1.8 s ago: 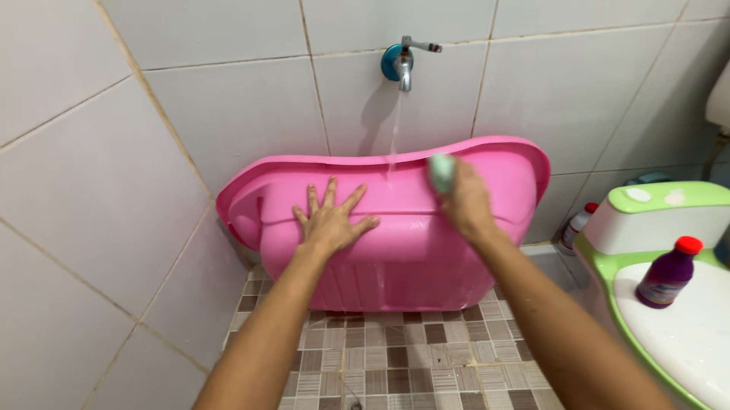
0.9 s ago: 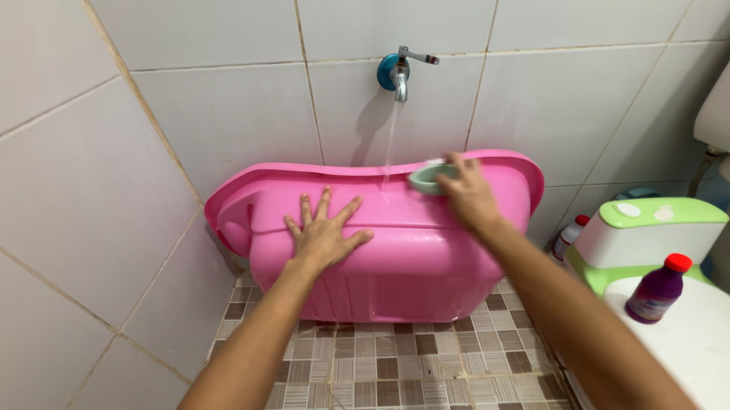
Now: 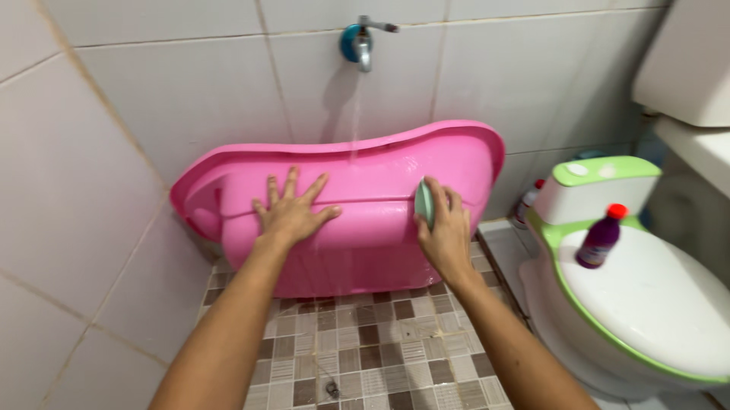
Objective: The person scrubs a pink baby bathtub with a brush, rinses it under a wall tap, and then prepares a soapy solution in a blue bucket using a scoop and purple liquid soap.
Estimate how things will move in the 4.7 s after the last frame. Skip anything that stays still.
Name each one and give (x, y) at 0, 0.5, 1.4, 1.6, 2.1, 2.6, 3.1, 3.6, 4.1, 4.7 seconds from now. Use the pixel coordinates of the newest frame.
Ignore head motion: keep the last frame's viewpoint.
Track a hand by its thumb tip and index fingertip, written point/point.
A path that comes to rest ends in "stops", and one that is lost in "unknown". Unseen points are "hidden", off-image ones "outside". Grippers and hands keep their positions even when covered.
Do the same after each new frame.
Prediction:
pink baby bathtub: (344, 216) (349, 216) (346, 225) (346, 225) (346, 225) (346, 225) (343, 239) (366, 306) (372, 353) (369, 352)
mint green scrub brush: (424, 203) (460, 194) (372, 170) (372, 166) (369, 167) (371, 164) (389, 210) (484, 297) (494, 313) (537, 333)
metal tap handle: (380, 25) (380, 25) (380, 25) (378, 35) (360, 34) (351, 30) stops
left hand: (344, 209)/(327, 173) (340, 207)/(322, 172) (327, 95)/(329, 80) (383, 65)/(380, 19) (387, 59)/(376, 47) (339, 109)/(327, 70) (317, 209)/(301, 189) (307, 343)/(300, 323) outside (200, 376)/(185, 360)
right hand: (422, 219)/(432, 181) (453, 210)/(474, 174) (377, 188)/(362, 153) (379, 186)/(361, 147) (377, 190)/(360, 145) (377, 189)/(361, 145) (399, 234)/(381, 190) (467, 323)/(472, 262) (491, 335)/(511, 312) (550, 330)/(560, 337)

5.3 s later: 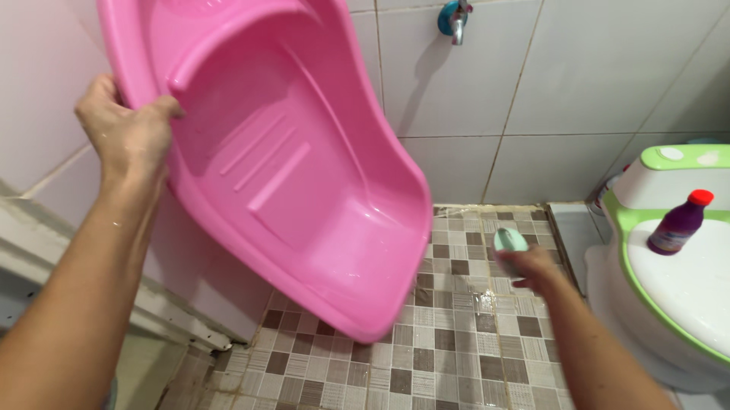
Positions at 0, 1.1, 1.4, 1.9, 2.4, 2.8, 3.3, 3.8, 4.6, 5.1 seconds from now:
pink baby bathtub: (279, 165) (271, 145) (270, 151) (272, 153) (256, 151) stops
mint green scrub brush: (510, 244) (441, 214) (444, 216) (448, 217) (492, 222) (630, 314) outside (495, 256) (336, 215) (339, 211)
large blue bucket: hidden hidden hidden hidden outside outside outside (603, 368) (430, 215) (430, 215)
teal water scoop: hidden hidden hidden hidden hidden outside outside outside (437, 235) (439, 200)
left hand: (174, 108)/(150, 85) (226, 98)/(182, 74) (219, 101)/(179, 77) (227, 104)/(144, 43) (475, 227)/(473, 234) (604, 301)/(602, 306) outside (469, 244)/(478, 264) (325, 218)/(339, 220) (329, 206)/(332, 209)
right hand: (501, 252)/(518, 254) (431, 236)/(450, 222) (434, 239)/(452, 227) (439, 238)/(456, 227) (476, 247)/(499, 224) outside outside (707, 407)/(727, 393) (420, 252)/(440, 259) (477, 243)/(474, 228)

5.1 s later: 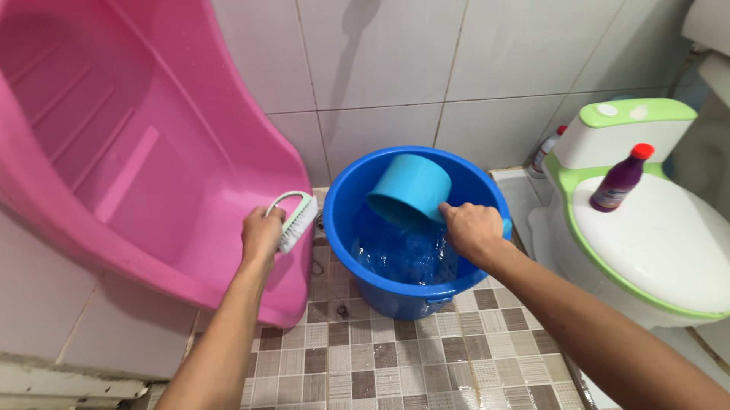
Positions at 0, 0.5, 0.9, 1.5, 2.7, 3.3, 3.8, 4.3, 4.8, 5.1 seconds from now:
mint green scrub brush: (294, 220) (346, 211) (349, 206) (341, 216) (351, 308) stops
teal water scoop: (411, 194) (475, 176) (478, 161) (461, 173) (419, 299) stops
purple soap bottle: (618, 182) (618, 182) (618, 182) (618, 182) (618, 182) (602, 186) (427, 280) (368, 296) (383, 287) (393, 285)
red bottle cap: (642, 150) (642, 150) (642, 150) (642, 150) (642, 150) (539, 204) (452, 251) (387, 276) (406, 276) (421, 277)
left hand: (280, 213)/(285, 215) (330, 197)/(332, 207) (331, 206)/(336, 207) (326, 212)/(331, 208) (357, 269)/(356, 262) (374, 243)/(376, 240) (417, 306)/(406, 260) (379, 318)/(367, 287) (383, 310)/(380, 276) (389, 305)/(392, 274)
right hand: (450, 232)/(445, 216) (491, 242)/(511, 229) (460, 230)/(477, 226) (482, 236)/(479, 238) (528, 242)/(520, 232) (612, 157)/(621, 135) (436, 257)/(454, 252) (389, 290)/(375, 264) (409, 273)/(415, 275) (428, 277)/(424, 267)

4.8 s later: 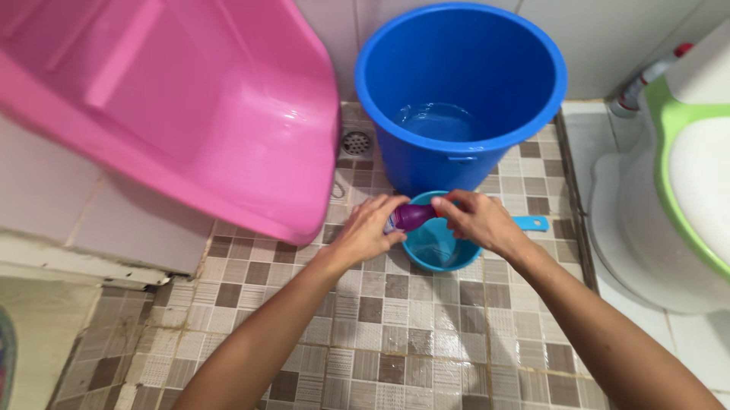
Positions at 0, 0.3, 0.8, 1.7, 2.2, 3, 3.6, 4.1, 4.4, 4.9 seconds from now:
purple soap bottle: (408, 218) (421, 216) (445, 215) (414, 209) (435, 218) (434, 212) (463, 210) (549, 212) (566, 212) (512, 205)
red bottle cap: (437, 210) (456, 213) (485, 211) (498, 229) (475, 216) (469, 201) (499, 200) (536, 223) (564, 199) (492, 197)
left hand: (404, 241)/(407, 204) (412, 237)/(421, 204) (437, 237)/(444, 203) (399, 219)/(406, 203) (428, 239)/(434, 206) (435, 232)/(440, 198) (464, 231)/(469, 195) (523, 217)/(530, 183) (543, 204)/(551, 181) (491, 205)/(500, 188)
right hand: (441, 206)/(446, 210) (464, 215)/(461, 203) (490, 221)/(484, 211) (496, 236)/(491, 223) (472, 227)/(472, 209) (489, 198)/(486, 195) (511, 204)/(510, 198) (641, 168)/(647, 159) (583, 221)/(593, 182) (532, 225)/(535, 197)

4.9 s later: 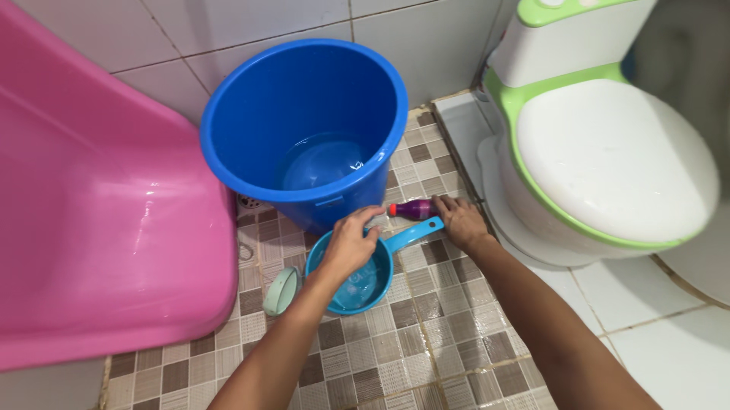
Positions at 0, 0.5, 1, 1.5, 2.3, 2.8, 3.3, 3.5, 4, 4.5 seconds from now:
mint green scrub brush: (282, 292) (280, 290) (278, 289) (280, 284) (327, 273) (341, 286) (346, 277) (317, 278) (316, 247) (332, 262)
teal water scoop: (352, 274) (352, 274) (352, 274) (340, 274) (309, 276) (309, 282) (303, 279) (303, 280) (302, 269) (311, 266)
purple soap bottle: (417, 210) (445, 177) (451, 200) stops
red bottle cap: (394, 210) (443, 145) (460, 183) stops
left hand: (379, 227)/(383, 208) (302, 248)/(307, 233) (267, 284)/(264, 268) (277, 296)/(266, 281) (335, 277)/(333, 269) (349, 275)/(341, 259) (352, 263)/(337, 251) (336, 285)/(326, 269) (326, 250)/(325, 239) (321, 268)/(327, 264)
right hand: (442, 222)/(436, 194) (438, 201)/(454, 190) (434, 216)/(458, 196) (390, 260)/(387, 223) (362, 277)/(373, 263) (362, 282)/(372, 266) (356, 280)/(367, 264) (355, 278)/(364, 261) (353, 273)/(365, 259) (360, 260)/(369, 247)

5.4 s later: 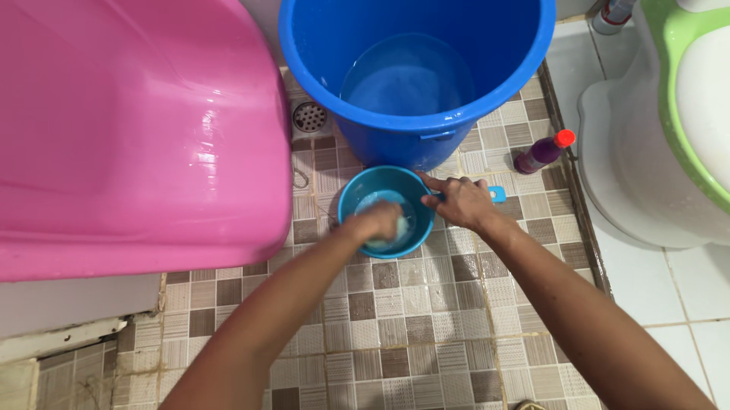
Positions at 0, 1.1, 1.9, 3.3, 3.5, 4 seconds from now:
mint green scrub brush: (388, 228) (390, 195) (394, 200) (386, 209) (406, 226) (406, 214)
left hand: (390, 236)/(396, 222) (386, 211)/(389, 203) (390, 209)/(393, 198) (379, 221)/(383, 210) (398, 238)/(403, 227) (402, 225)/(404, 211)

